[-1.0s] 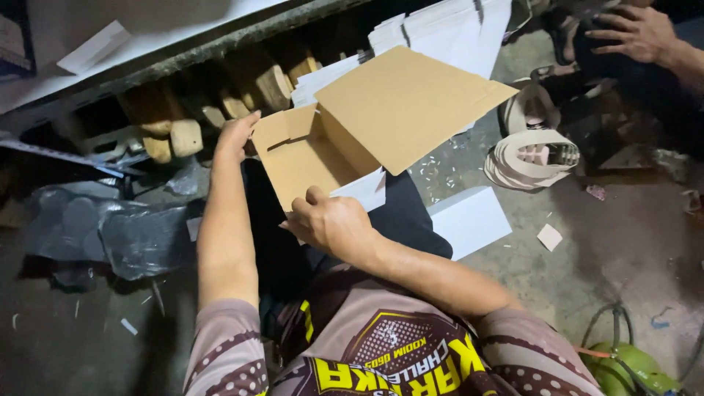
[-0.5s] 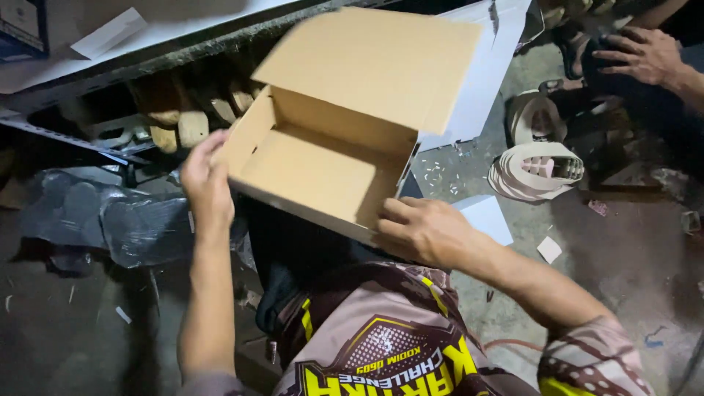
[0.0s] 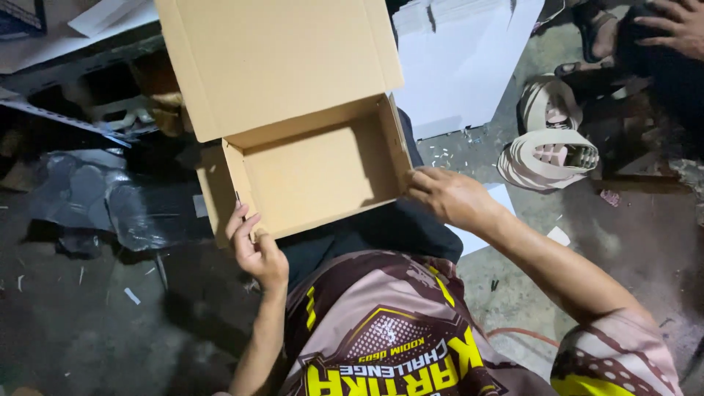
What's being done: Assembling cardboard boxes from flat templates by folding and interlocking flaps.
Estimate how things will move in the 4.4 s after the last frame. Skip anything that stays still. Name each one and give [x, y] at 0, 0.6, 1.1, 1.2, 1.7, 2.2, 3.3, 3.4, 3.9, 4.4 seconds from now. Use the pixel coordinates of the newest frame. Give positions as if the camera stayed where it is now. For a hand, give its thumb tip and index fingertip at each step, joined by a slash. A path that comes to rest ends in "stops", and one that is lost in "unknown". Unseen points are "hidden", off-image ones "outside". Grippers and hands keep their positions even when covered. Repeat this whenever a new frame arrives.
left hand: [262, 228]/[260, 216] [263, 226]/[268, 216] [405, 205]/[401, 173] [410, 196]/[407, 171] [406, 201]/[407, 191] [402, 199]/[404, 201] [412, 203]/[409, 202] [405, 184]/[403, 181] [388, 99]/[396, 82] [375, 111]/[388, 80]
right hand: [419, 199]/[409, 192] [411, 167]/[415, 164] [407, 169]/[409, 168] [409, 174]/[411, 174] [413, 178]/[412, 179] [412, 177]/[415, 178] [395, 113]/[398, 116] stops

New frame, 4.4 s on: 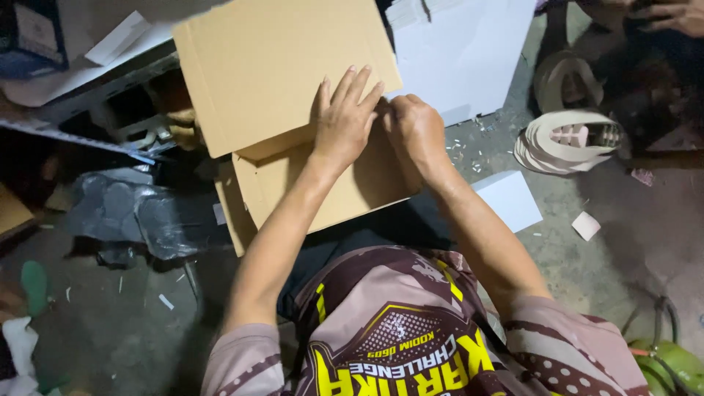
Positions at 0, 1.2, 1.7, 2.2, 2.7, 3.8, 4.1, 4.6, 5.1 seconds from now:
brown and white cardboard box with lid: [306, 137] [319, 133] [320, 132] [313, 135] [316, 134] [283, 183] [280, 184] [284, 166] [291, 169]
left hand: [369, 113]/[377, 81] [273, 227]/[264, 212] [215, 202]/[223, 201] [225, 195]/[231, 190] [231, 178]/[241, 179] [313, 243]/[298, 235] [310, 242]/[284, 228] [267, 169]/[262, 190] [308, 182]/[278, 152]
right hand: [388, 110]/[397, 117] [244, 202]/[258, 199] [239, 207]/[251, 203] [241, 203]/[248, 185] [241, 203]/[249, 184] [355, 231]/[337, 229] [354, 228]/[337, 228] [307, 147]/[311, 154] [308, 150]/[290, 137]

